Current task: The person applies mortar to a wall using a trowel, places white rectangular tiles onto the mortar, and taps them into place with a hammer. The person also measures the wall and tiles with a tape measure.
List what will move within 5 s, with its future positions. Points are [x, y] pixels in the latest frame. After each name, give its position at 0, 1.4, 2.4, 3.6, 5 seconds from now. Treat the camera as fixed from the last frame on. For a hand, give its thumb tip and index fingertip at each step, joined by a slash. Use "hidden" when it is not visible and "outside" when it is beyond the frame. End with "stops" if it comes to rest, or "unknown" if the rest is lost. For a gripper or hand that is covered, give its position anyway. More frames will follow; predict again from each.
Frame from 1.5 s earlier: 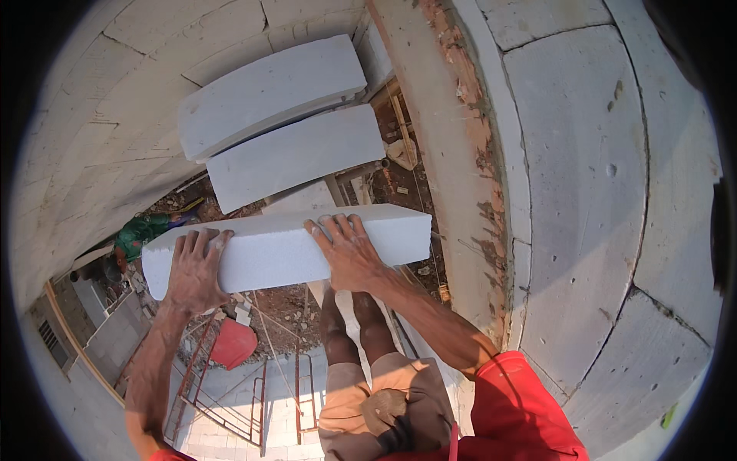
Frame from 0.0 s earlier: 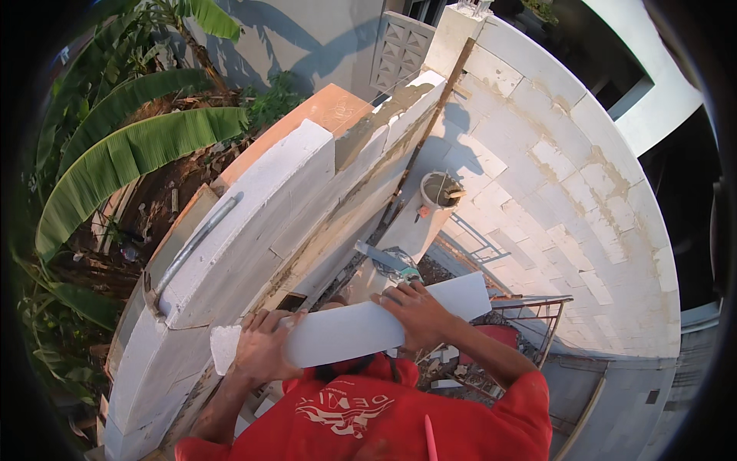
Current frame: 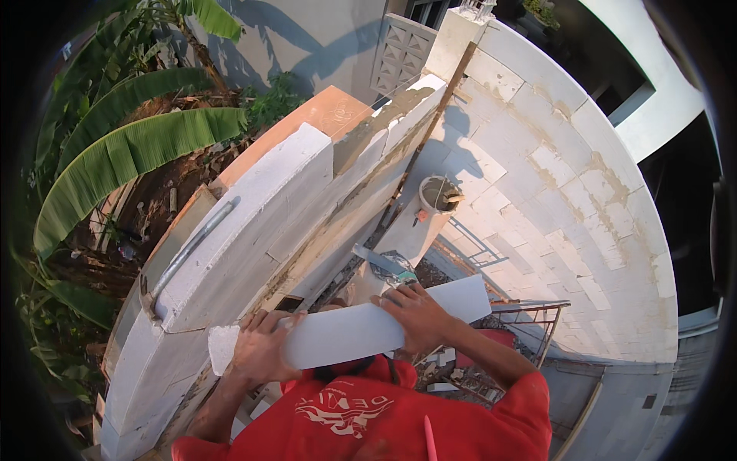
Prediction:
white rectangular concrete block: [349, 330] [398, 52] [382, 103] [370, 120] [383, 115]
left hand: [299, 370]/[301, 316] [382, 69]/[371, 39] [374, 120]/[361, 92] [324, 176]/[303, 129] [311, 184]/[294, 139]
right hand: [398, 347]/[376, 299] [432, 44]/[396, 22] [415, 90]/[381, 70] [447, 95]/[442, 94] [441, 73]/[426, 71]

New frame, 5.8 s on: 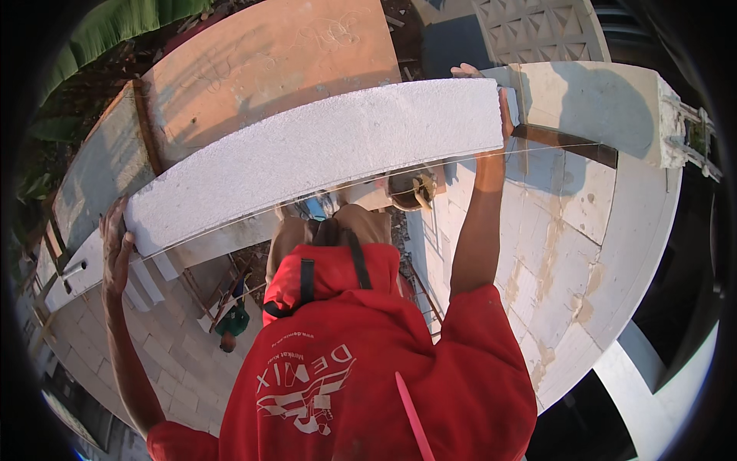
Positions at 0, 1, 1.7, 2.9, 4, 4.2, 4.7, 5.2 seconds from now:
white rectangular concrete block: [322, 144] [319, 147] [295, 122] [481, 195] stops
left hand: [132, 235]/[122, 201] [128, 230]/[119, 202] [125, 222]/[117, 194] [589, 108]/[584, 90] [573, 115]/[573, 111] [574, 116]/[573, 112] [574, 115]/[572, 110] [570, 111]/[566, 101]
right hand: [509, 88]/[468, 65] [547, 160]/[544, 156] [588, 141]/[591, 140] [581, 145]/[577, 132] stops

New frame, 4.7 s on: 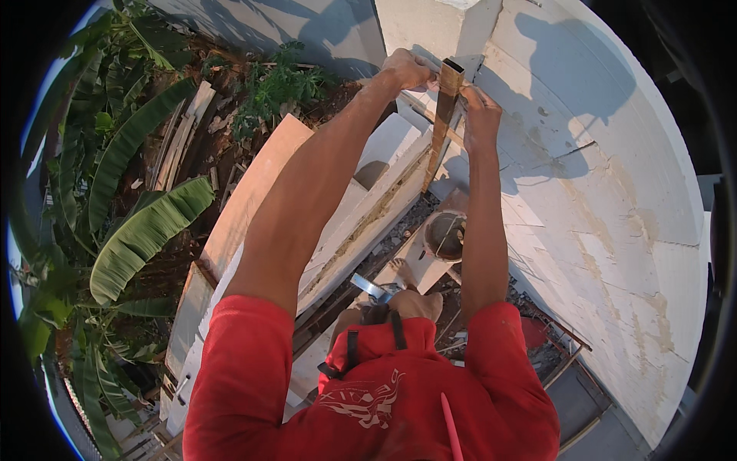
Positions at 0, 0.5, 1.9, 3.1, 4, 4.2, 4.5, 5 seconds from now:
metal claw hammer: [182, 388] [182, 388] [182, 388] [182, 388] [182, 388] [180, 387] [161, 379] [214, 331]
left hand: [433, 77]/[434, 73] [432, 76]/[428, 72] [427, 78]/[427, 76] [186, 221]/[187, 202] [224, 416]/[223, 413] [235, 421]/[236, 418] [220, 410]/[220, 406] [212, 333]/[209, 316]
right hand: [464, 89]/[460, 83] [463, 88]/[461, 84] [460, 92]/[460, 85] [489, 149]/[488, 134] [184, 385]/[176, 376] [189, 382]/[184, 377] [173, 377]/[170, 366] [244, 350]/[242, 331]

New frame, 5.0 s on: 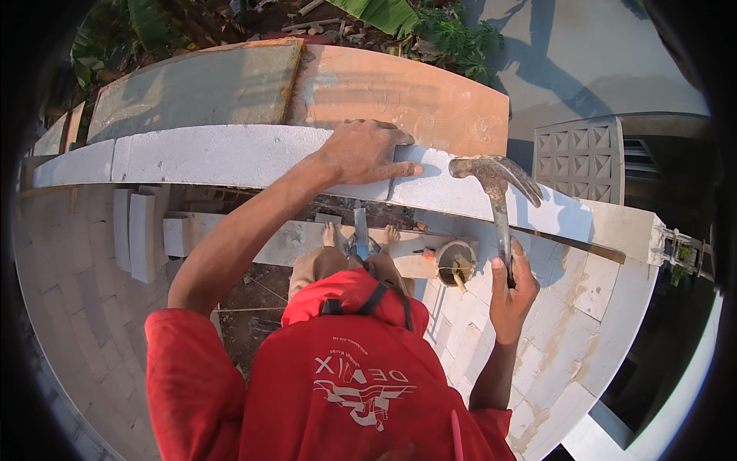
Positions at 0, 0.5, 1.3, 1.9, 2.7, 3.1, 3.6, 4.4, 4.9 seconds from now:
metal claw hammer: [499, 207] [480, 228] [485, 215] [478, 217] [483, 225] [542, 253] [567, 249] [558, 278] [553, 265]
left hand: [416, 171]/[403, 139] [415, 176]/[396, 146] [415, 175]/[399, 143] [413, 175]/[399, 145] [412, 177]/[395, 141] [458, 172]/[450, 135] [497, 175]/[481, 140] [490, 167]/[479, 144] [490, 169]/[478, 141]
right hand: [498, 258]/[507, 239] [482, 267]/[495, 244] [484, 254]/[496, 230] [483, 253]/[493, 229] [485, 262]/[497, 239] [534, 286]/[548, 272] [566, 275]/[576, 264] [560, 274]/[555, 270] [553, 267]/[552, 260]

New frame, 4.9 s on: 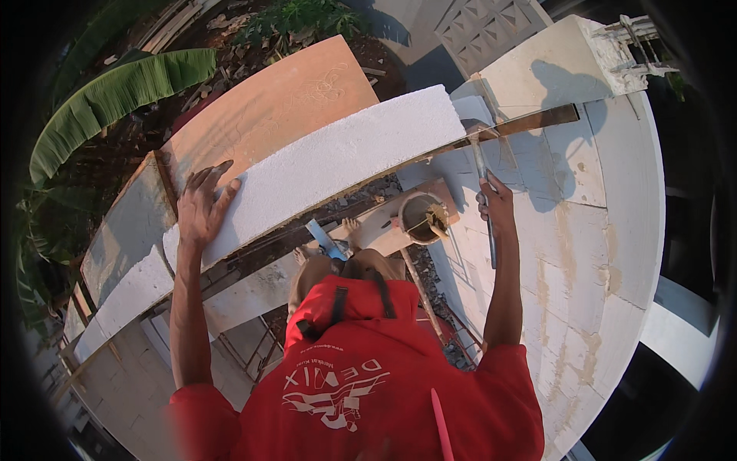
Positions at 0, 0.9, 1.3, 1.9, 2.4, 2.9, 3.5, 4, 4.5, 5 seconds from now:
metal claw hammer: [484, 179] [248, 189] [270, 175] stops
orange tape measure with yellow blade: [394, 221] [394, 221] [394, 221] [394, 221] [390, 224] [364, 265] [368, 280] [266, 297] [285, 273] [287, 275]
left hand: [239, 183]/[227, 162] [138, 317]/[137, 294] [240, 315]/[239, 296] [286, 285]/[282, 280] [293, 272]/[287, 265] [326, 276]/[324, 260] [362, 264]/[359, 254] [263, 265]/[253, 266] [282, 239]/[266, 247] [278, 240]/[263, 246]
right hand: [481, 183]/[482, 172] [266, 190]/[252, 175] [316, 262]/[314, 243] [375, 241]/[387, 233] [385, 224]/[394, 220] [354, 261]/[358, 251] [367, 256]/[364, 247] [491, 112]/[485, 109] [488, 112]/[484, 109] [484, 108]/[480, 110]

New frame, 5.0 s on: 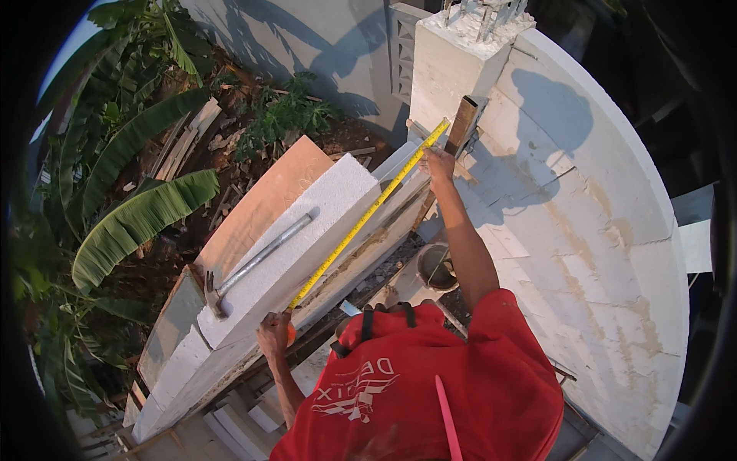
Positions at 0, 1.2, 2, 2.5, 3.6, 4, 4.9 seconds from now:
orange tape measure with yellow blade: [287, 332] [288, 333] [286, 334] [285, 333] [285, 333] [284, 333] [318, 398]
left hand: [288, 312]/[280, 320] [286, 312]/[279, 320] [280, 314]/[273, 322] [281, 313]/[275, 322] [282, 314]/[275, 322] [286, 314]/[279, 321] [326, 382]/[329, 388]
right hand: [422, 147]/[421, 150] [423, 147]/[421, 149] [420, 150]/[420, 153] [420, 150]/[421, 152] [421, 149]/[420, 152] [424, 150]/[424, 152] [376, 283]/[367, 279]

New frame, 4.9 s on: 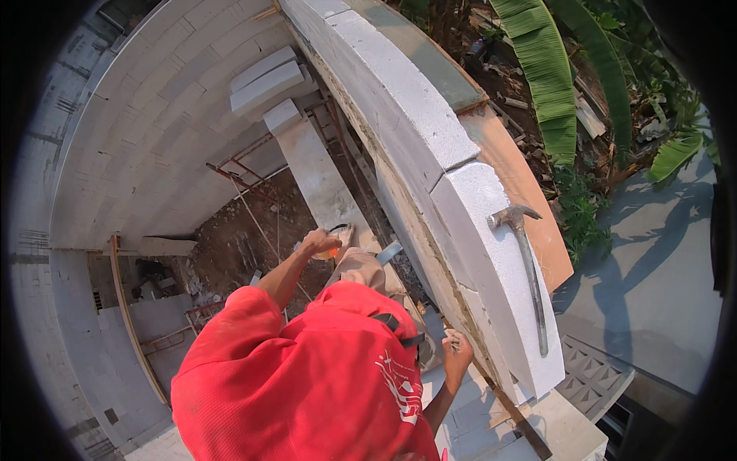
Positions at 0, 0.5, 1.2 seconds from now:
orange tape measure with yellow blade: [329, 247] [306, 237] [279, 225]
left hand: [340, 245]/[327, 239] [285, 237]/[280, 242] [287, 212]/[284, 218]
right hand: [445, 342]/[450, 334] [400, 279]/[408, 277] [387, 232]/[392, 232]

